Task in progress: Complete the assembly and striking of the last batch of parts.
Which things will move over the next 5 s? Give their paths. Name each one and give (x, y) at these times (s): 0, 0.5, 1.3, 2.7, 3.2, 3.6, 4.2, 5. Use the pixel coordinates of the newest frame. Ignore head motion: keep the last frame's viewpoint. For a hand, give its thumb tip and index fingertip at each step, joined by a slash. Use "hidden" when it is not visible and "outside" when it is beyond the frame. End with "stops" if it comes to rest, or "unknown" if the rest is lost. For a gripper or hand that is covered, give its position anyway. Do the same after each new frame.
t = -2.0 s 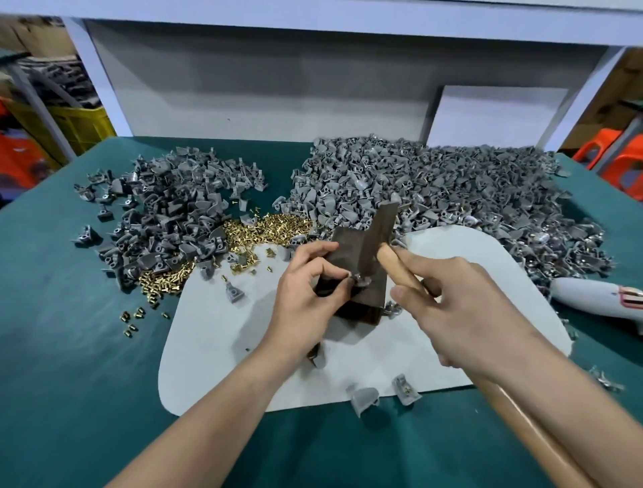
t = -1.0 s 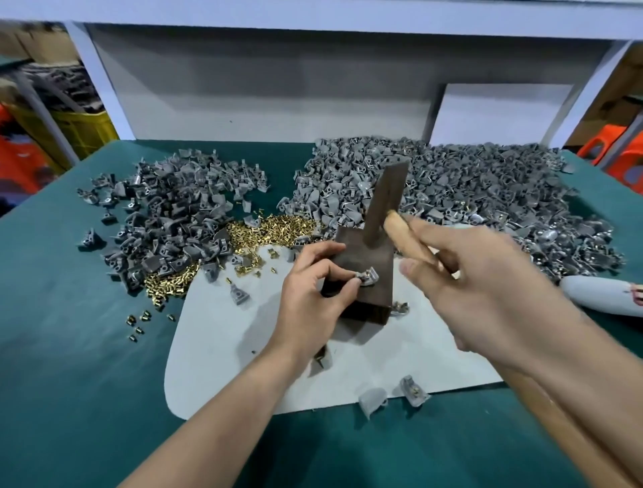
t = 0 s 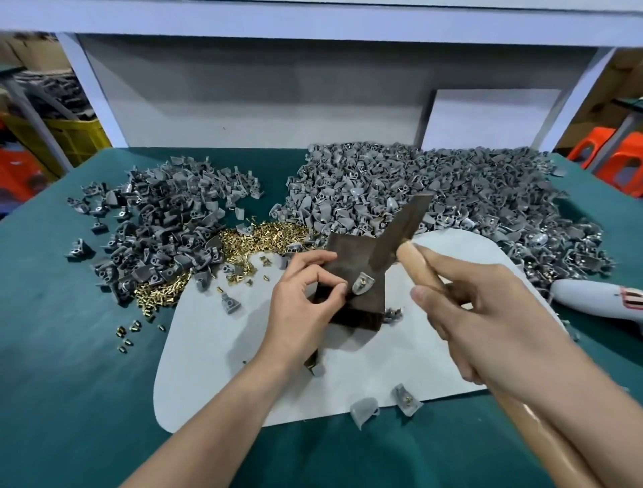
wooden-handled hammer: (424, 276) (480, 297) (477, 299) (418, 235) (420, 229) (420, 260) (485, 278) (572, 299)
grey plastic part with brass pin: (363, 284) (369, 282) (412, 264) (371, 286) (370, 286) (371, 286) (399, 258) (513, 279)
left hand: (344, 286)/(346, 291) (365, 284)/(359, 282) (399, 265)/(397, 271) (361, 286)/(361, 287) (359, 286)/(361, 288) (360, 287)/(362, 290) (385, 259)/(382, 266) (489, 289)/(499, 299)
right hand: (412, 282)/(391, 270) (441, 285)/(433, 287) (437, 295)/(429, 301) (402, 263)/(385, 255) (405, 265)/(393, 255) (400, 274)/(388, 264) (460, 282)/(451, 281) (492, 287)/(478, 291)

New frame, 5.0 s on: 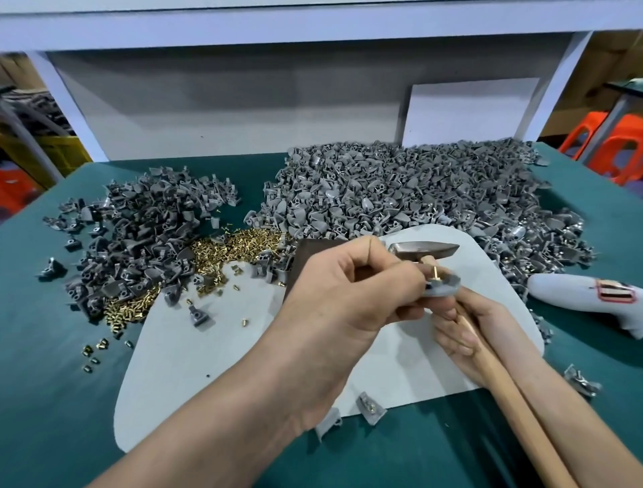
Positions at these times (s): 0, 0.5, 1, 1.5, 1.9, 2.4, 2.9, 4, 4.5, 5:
wooden-handled hammer: (458, 314) (447, 291) (431, 295) (439, 301) (438, 301) (436, 295) stops
grey plastic part: hidden hidden hidden (313, 244) (326, 287) (325, 287) (325, 287) (317, 294) (315, 296) (318, 290)
small brass pin: hidden hidden hidden hidden hidden (236, 263) (324, 261) (325, 289) stops
left hand: (422, 296)/(422, 308) (299, 162)/(285, 134) (167, 210)/(175, 215) (320, 235)/(321, 238) (319, 277)/(325, 254) (226, 260)/(235, 258) (324, 264)/(323, 237) (319, 279)/(312, 273) (316, 281)/(318, 274) (320, 287)/(320, 269)
right hand: (450, 289)/(441, 293) (441, 288)/(426, 278) (412, 303)/(410, 297) (428, 303)/(438, 310) (428, 302)/(441, 304) (437, 296)/(444, 287) (325, 267)/(314, 257) (325, 292)/(325, 292) stops

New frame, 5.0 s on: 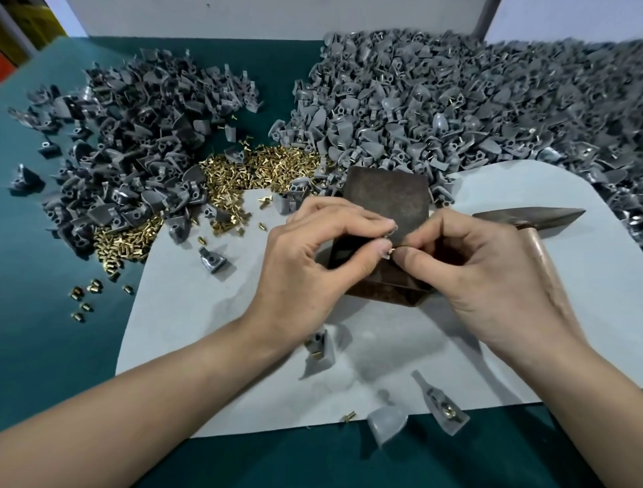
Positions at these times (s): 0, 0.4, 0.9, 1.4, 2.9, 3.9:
left hand: (389, 244)/(390, 217) (393, 260)/(390, 221) (398, 256)/(392, 213) stops

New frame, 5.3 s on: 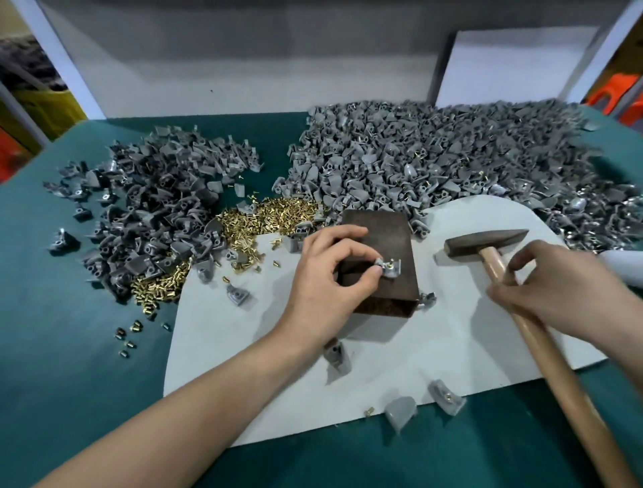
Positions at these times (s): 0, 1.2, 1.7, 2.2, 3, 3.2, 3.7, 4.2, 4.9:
wooden-handled hammer: (507, 287) (459, 223) (431, 260) (479, 282) (474, 281) (473, 281) (474, 282) (475, 281) (445, 262)
grey plastic part: (389, 268) (384, 263) (384, 265) (375, 256) stops
small brass pin: (390, 265) (384, 261) hidden hidden (377, 254) (377, 254) (376, 256) hidden hidden
left hand: (379, 267)/(382, 262) (373, 265)/(371, 270) (375, 265)/(375, 267) (367, 262)/(368, 262) (365, 254)/(367, 258) (367, 254)/(368, 256) (366, 254)/(367, 256) (372, 252)/(375, 250) (378, 257)/(379, 254)
right hand: (484, 291)/(514, 280) (440, 227)/(439, 231) (411, 256)/(403, 242) (465, 261)/(461, 268) (463, 270)/(444, 264) (463, 270)/(443, 265) (462, 271)/(444, 270) (462, 268)/(445, 267) (428, 269)/(413, 267)

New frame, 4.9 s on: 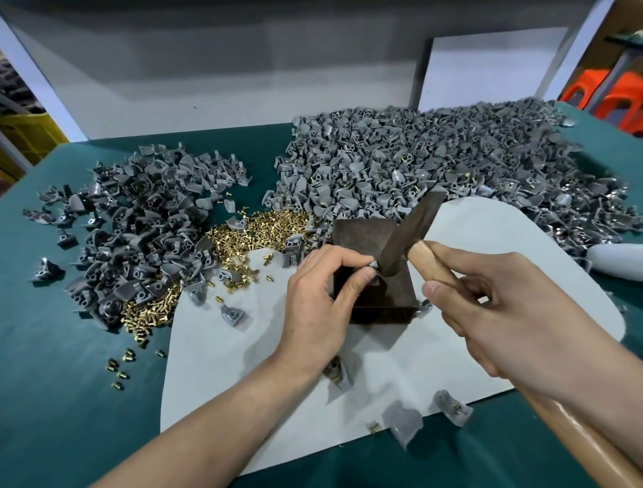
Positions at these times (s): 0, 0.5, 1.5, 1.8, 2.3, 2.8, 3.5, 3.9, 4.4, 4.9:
wooden-handled hammer: (439, 274) (434, 276) (427, 277) (436, 264) (437, 257) (512, 271) (469, 287) hidden hidden hidden
grey plastic part: (373, 270) (374, 272) (371, 275) (372, 276) (372, 277) (370, 273) (369, 277) (366, 282) (365, 273) (367, 279)
small brass pin: hidden hidden hidden hidden hidden (384, 269) (384, 269) (378, 268) (370, 266) (360, 264)
left hand: (372, 268)/(373, 264) (375, 267)/(375, 268) (374, 268)/(372, 270) (373, 267)/(370, 268) (373, 268)/(371, 269) (367, 270)/(369, 261) (359, 276)/(365, 274) (354, 282)/(356, 281) (368, 273)/(369, 259) (360, 262)/(359, 247)
right hand: (422, 279)/(408, 276) (418, 276)/(413, 273) (410, 271)/(402, 266) (419, 261)/(408, 250) (419, 259)/(413, 257) (507, 275)/(488, 239) (439, 291)/(450, 261) (380, 271)/(372, 266) (363, 268)/(362, 266) (360, 269)/(342, 257)

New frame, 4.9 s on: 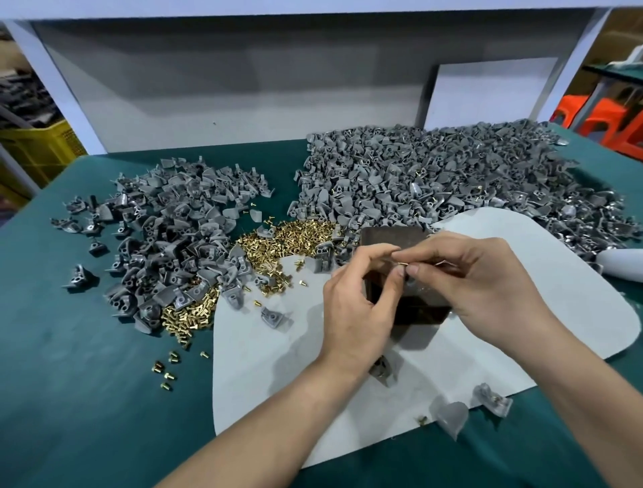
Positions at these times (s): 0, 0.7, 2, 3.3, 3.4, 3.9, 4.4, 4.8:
grey plastic part: (408, 280) (415, 279) (422, 282) stops
left hand: (402, 263)/(399, 250) (406, 270)/(411, 260) (410, 275)/(426, 258) (420, 280)/(425, 250) (421, 281)/(427, 252) (420, 282)/(428, 254) (419, 283)/(420, 251) (418, 284)/(420, 255)
right hand: (402, 270)/(389, 258) (408, 259)/(412, 263) (423, 272)/(427, 274) stops

